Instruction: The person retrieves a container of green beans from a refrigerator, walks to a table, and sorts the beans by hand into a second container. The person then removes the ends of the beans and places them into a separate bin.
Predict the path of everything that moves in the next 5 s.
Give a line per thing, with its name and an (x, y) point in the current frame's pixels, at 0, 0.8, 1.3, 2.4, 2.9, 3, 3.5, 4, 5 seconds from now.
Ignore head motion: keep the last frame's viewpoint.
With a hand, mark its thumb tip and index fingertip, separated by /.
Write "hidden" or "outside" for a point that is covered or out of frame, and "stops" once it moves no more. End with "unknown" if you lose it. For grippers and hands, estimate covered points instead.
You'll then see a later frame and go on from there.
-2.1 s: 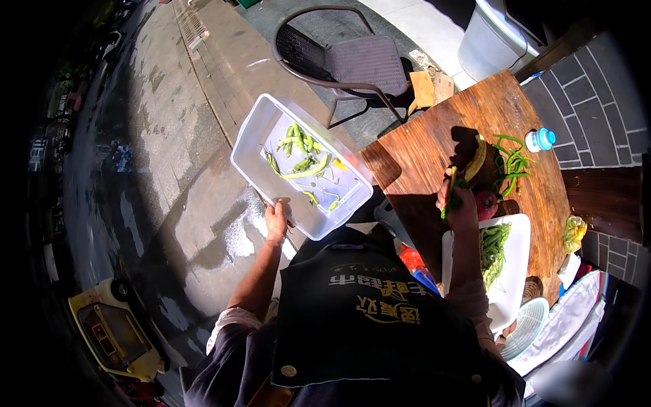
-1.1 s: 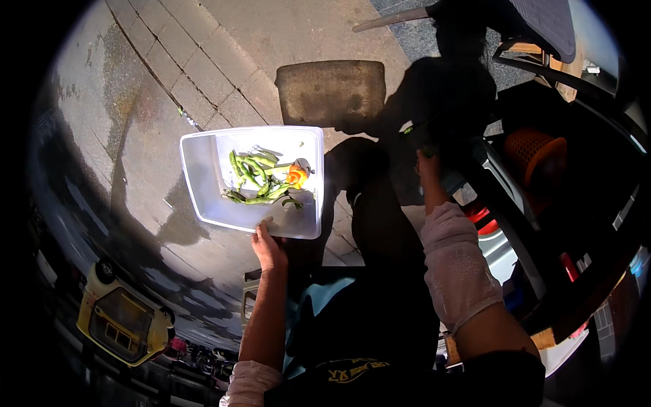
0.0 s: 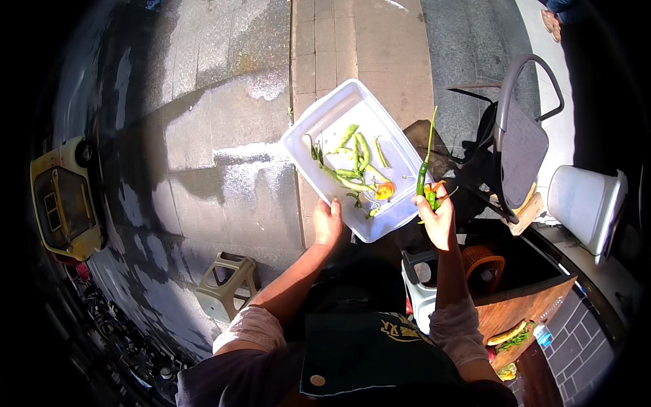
translucent plastic tub: (354, 160) outside outside hidden hidden hidden hidden hidden hidden
pile of green pod scraps: (348, 165) (374, 44) outside outside outside outside outside stops
small orange pepper: (384, 190) (407, 81) outside outside outside outside outside stops
handful of green chili peppers: (432, 193) (494, 27) outside hidden hidden hidden hidden hidden hidden
long green chili pepper: (423, 171) (406, 13) outside hidden hidden hidden hidden hidden hidden
left hand: (335, 198)/(333, 196) (322, 16)/(334, 24) outside outside unknown
right hand: (419, 197)/(422, 193) (489, 30)/(497, 28) outside unknown

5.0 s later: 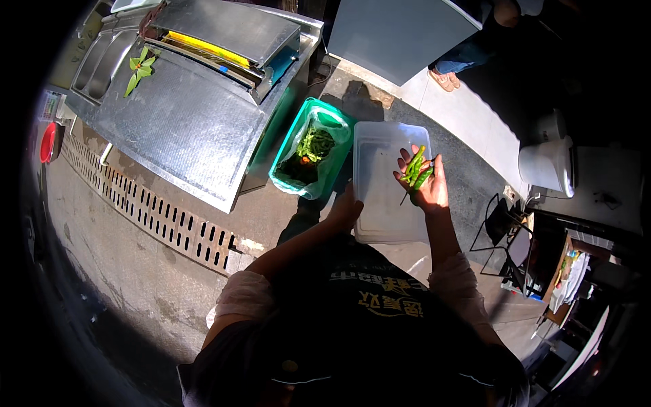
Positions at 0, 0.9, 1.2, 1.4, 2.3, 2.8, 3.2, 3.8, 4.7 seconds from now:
translucent plastic tub: (392, 181) (326, 177) (175, 200) (165, 205) (477, 169) (496, 265) (495, 305) (498, 344) (536, 338)
handful of green chili peppers: (416, 170) (453, 190) (401, 131) hidden hidden hidden hidden hidden hidden
left hand: (359, 201)/(354, 183) (289, 231)/(276, 209) (183, 267)/(158, 255) (170, 264)/(150, 252) (423, 175)/(438, 153) (482, 252)/(493, 243) (509, 271)/(513, 269) (531, 299)/(527, 298) (538, 332)/(542, 325)
right hand: (441, 157)/(414, 148) (462, 175)/(455, 162) (400, 128)/(400, 114) (349, 151)/(358, 142) (407, 276)/(405, 272) (465, 299)/(464, 293) (468, 314)/(469, 311) (483, 347)/(482, 348) (534, 340)/(537, 343)

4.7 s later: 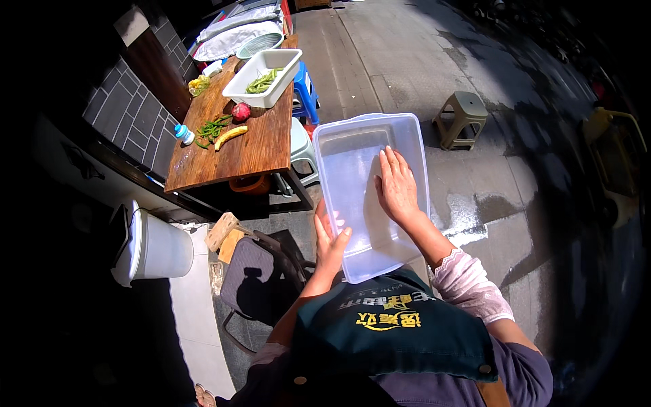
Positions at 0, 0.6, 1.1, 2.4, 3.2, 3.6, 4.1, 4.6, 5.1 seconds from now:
translucent plastic tub: (371, 193) (348, 91) (339, 45) (252, 130) (244, 112) (234, 142) (267, 163) stops
left hand: (349, 228)/(323, 200) (347, 114)/(317, 107) (343, 77)/(329, 51) (279, 126)/(274, 147) (283, 127)/(266, 118) (270, 138)/(265, 160) (288, 172)/(287, 186) (278, 139)/(274, 143) (279, 141)/(279, 144)
right hand: (380, 175)/(383, 152) (375, 125)/(366, 117) (355, 53)/(355, 44) (267, 92)/(261, 90) (272, 90)/(269, 89) (268, 86)/(266, 83) (269, 88)/(268, 90) (278, 83)/(276, 86) (278, 80)/(276, 84)

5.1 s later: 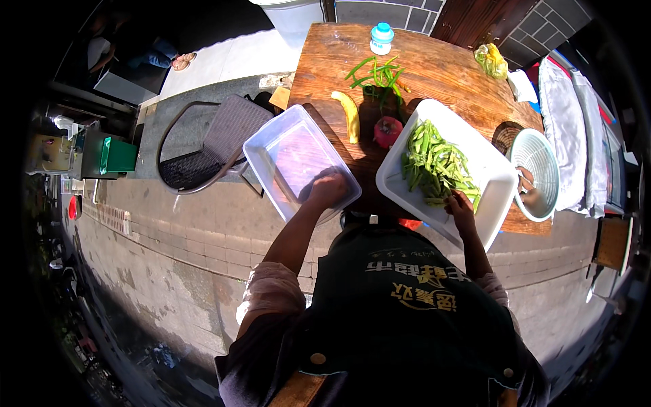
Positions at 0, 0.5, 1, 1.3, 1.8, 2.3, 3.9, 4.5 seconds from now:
small bunch of green bean pods: hidden (435, 176) (423, 170) (428, 174) (439, 177) (437, 177) (417, 191) (438, 180)
left hand: (342, 185)/(337, 184) (256, 222)/(252, 218) (421, 179)/(427, 174) (426, 182)/(432, 176) (437, 169)/(437, 180) (430, 168)/(432, 174) (419, 179)/(421, 182) (436, 185)/(439, 186)
right hand: (452, 197)/(449, 191) (441, 185)/(437, 182) (435, 185)/(435, 184) (440, 190)/(443, 189) (450, 189)/(448, 192) (447, 179)/(447, 187) (439, 204)/(441, 195) (454, 189)/(453, 186)

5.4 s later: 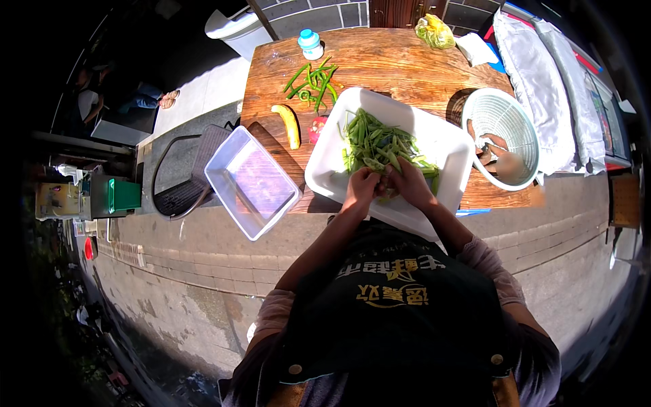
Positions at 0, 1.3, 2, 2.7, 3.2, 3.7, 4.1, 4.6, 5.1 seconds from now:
small bunch of green bean pods: (380, 164) (286, 169) (295, 159) (288, 170) (292, 169) (296, 170) (311, 173) (412, 215) (415, 205)
left hand: (378, 172)/(382, 174) (285, 175)/(290, 175) (259, 172)/(276, 168) (281, 173)/(284, 177) (284, 174)/(289, 174) (289, 175)/(294, 173) (299, 176)/(305, 174) (265, 185)/(268, 183) (263, 191)/(266, 190)
right hand: (389, 168)/(388, 167) (292, 175)/(295, 172) (295, 167)/(293, 166) (289, 176)/(289, 181) (290, 174)/(298, 172) (295, 175)/(302, 173) (310, 178)/(316, 174) (418, 211)/(425, 200) (400, 171)/(409, 163)

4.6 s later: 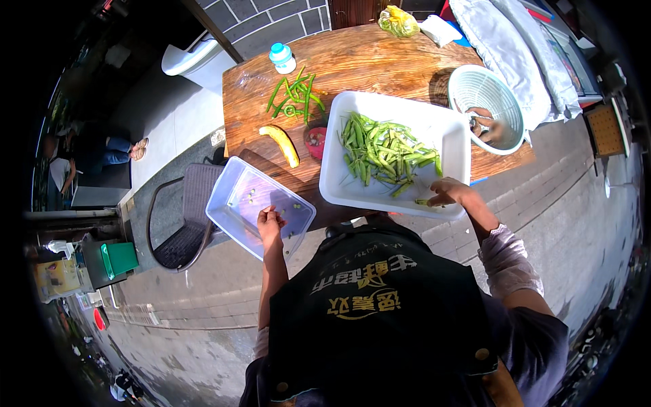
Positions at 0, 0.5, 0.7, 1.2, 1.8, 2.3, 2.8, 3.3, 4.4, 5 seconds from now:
single green bean pod: hidden hidden hidden hidden hidden hidden hidden (412, 159) (404, 161) (405, 176)
left hand: (271, 210)/(274, 207) (270, 217)/(271, 215) (269, 219)/(269, 217) (264, 222)/(261, 219) (369, 172)/(369, 170) (395, 187)/(391, 183) (395, 193)/(390, 192) (413, 180)/(409, 176) (402, 167)/(404, 169) (360, 167)/(363, 164)
right hand: (430, 196)/(432, 184) (401, 163)/(406, 153) (394, 155)/(400, 156) (424, 146)/(422, 139) (423, 165)/(422, 163) (421, 180)/(418, 178) (404, 176)/(401, 174) (421, 164)/(419, 162) (414, 158)/(415, 163) (407, 181)/(408, 179)

